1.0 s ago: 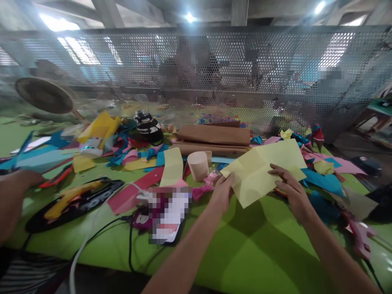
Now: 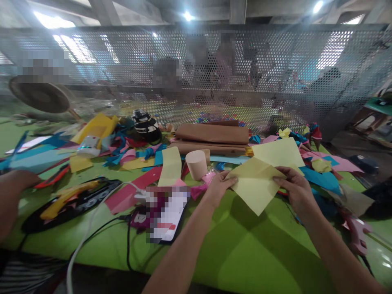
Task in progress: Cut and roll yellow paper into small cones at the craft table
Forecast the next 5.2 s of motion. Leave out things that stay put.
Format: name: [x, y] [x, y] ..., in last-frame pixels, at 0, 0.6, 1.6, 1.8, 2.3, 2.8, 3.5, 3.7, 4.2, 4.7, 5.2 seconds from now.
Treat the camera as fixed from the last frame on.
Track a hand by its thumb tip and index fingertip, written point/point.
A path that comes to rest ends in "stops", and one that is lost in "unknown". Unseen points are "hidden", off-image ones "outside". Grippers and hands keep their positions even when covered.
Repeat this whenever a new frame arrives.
creased yellow paper square: [256, 185] [254, 176] [258, 174] [258, 174] [250, 187] [254, 178] [253, 180] [253, 180] stops
left hand: [239, 179]/[239, 174] [238, 179]/[238, 175] [244, 179]/[245, 179] [243, 180]/[245, 178] [250, 192]/[248, 188] [251, 184]/[250, 179] [253, 188]/[252, 189] [254, 189]/[251, 190] [254, 190]/[252, 190] [252, 192]/[251, 190] [252, 193]/[250, 190]
right hand: [275, 178]/[275, 170] [272, 184]/[262, 180] [269, 179]/[275, 170] [271, 179]/[272, 175] [262, 186]/[266, 187] [256, 188]/[254, 182] [262, 182]/[261, 182] [266, 180]/[266, 181] [274, 175]/[276, 180] stops

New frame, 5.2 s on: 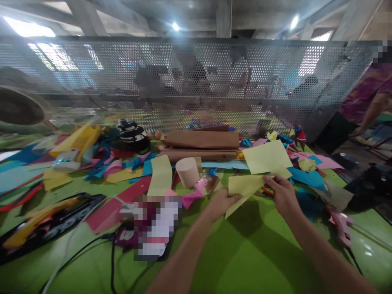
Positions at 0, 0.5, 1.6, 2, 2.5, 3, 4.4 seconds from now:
creased yellow paper square: [243, 187] [245, 181] [251, 195] [248, 187] [253, 204] [247, 187] [257, 166]
left hand: [243, 197]/[242, 194] [244, 191]/[242, 193] [238, 187]/[240, 184] [242, 192]/[239, 194] [246, 198]/[244, 202] [243, 192]/[240, 194] [239, 189]/[237, 192]
right hand: [264, 177]/[265, 180] [246, 192]/[246, 189] [265, 188]/[264, 191] [266, 176]/[260, 170] [251, 189]/[252, 191] [261, 178]/[257, 179] [259, 180]/[258, 177]

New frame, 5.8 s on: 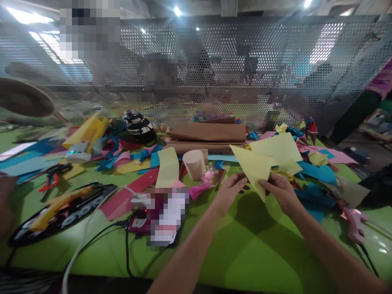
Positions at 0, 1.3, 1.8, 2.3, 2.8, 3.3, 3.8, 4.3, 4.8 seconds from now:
creased yellow paper square: [254, 167] [258, 181] [255, 179] [253, 177] [257, 180] [261, 184] [260, 185] [265, 181] [266, 178]
left hand: [248, 180]/[250, 177] [246, 180]/[246, 182] [242, 179]/[243, 182] [240, 179]/[240, 180] [241, 180]/[243, 181] [244, 183]/[248, 184] [244, 182]/[246, 182] [249, 184]/[253, 175] [253, 188]/[257, 174]
right hand: [260, 182]/[259, 182] [265, 177]/[263, 174] [266, 174]/[267, 172] [266, 176]/[265, 167] [262, 179]/[259, 176] [257, 185]/[253, 181] [254, 186]/[251, 183] [257, 182]/[256, 176] [261, 179]/[259, 174]

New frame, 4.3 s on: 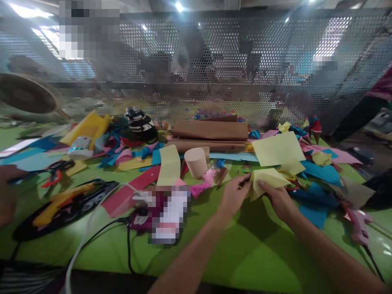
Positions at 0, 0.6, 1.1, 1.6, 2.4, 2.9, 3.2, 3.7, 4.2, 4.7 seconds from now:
creased yellow paper square: [267, 180] [269, 177] [271, 176] [274, 179] [275, 176] [277, 177] stops
left hand: [251, 183]/[256, 174] [255, 187]/[259, 173] [256, 198]/[261, 173] [248, 193]/[258, 174] [256, 186]/[262, 177] [256, 188]/[264, 177] [257, 194]/[264, 176] [259, 191]/[264, 175] [255, 188]/[263, 176] [259, 188]/[263, 176]
right hand: [259, 181]/[258, 175] [263, 178]/[261, 173] [267, 175]/[264, 170] [259, 182]/[257, 181] [260, 180]/[259, 178] [261, 179]/[260, 181] [260, 180]/[259, 181] [262, 178]/[259, 180] [259, 182]/[259, 181] [258, 182]/[259, 185]

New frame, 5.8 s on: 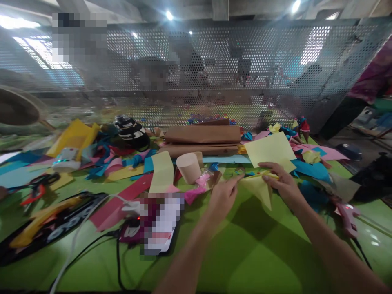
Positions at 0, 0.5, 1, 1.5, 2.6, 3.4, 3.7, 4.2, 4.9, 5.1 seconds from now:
creased yellow paper square: [258, 187] [258, 187] [260, 194] [259, 194] [248, 175] [263, 179] [264, 177] [263, 179] [252, 174] [254, 173]
left hand: [235, 185]/[244, 174] [239, 186]/[247, 177] [239, 186]/[247, 181] [245, 196]/[250, 180] [234, 184]/[238, 180] [245, 189]/[248, 184] [245, 182]/[247, 187] [243, 182]/[245, 186] [237, 178]/[238, 182] [240, 179]/[240, 182]
right hand: [263, 175]/[261, 166] [257, 181]/[259, 182] [257, 181]/[256, 182] [255, 183]/[256, 184] [260, 182]/[261, 179] [255, 185]/[256, 176] [253, 186]/[253, 181] [252, 186]/[253, 177] [251, 184]/[250, 183] [248, 185]/[246, 183]

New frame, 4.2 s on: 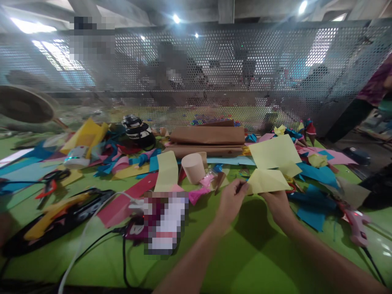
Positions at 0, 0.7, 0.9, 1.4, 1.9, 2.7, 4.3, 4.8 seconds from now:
creased yellow paper square: [268, 181] [257, 176] [259, 176] [255, 175] [260, 178] [263, 181] [266, 192] [265, 195]
left hand: [248, 184]/[250, 188] [242, 179]/[242, 183] [244, 180]/[244, 184] [244, 179]/[244, 182] [246, 182]/[245, 184] [247, 185]/[248, 186] [250, 185]/[254, 185] [250, 185]/[254, 187]
right hand: [257, 188]/[257, 179] [255, 186]/[254, 185] [253, 187]/[250, 185] [254, 188]/[255, 186] [254, 188]/[255, 186] [272, 176]/[264, 173] unknown

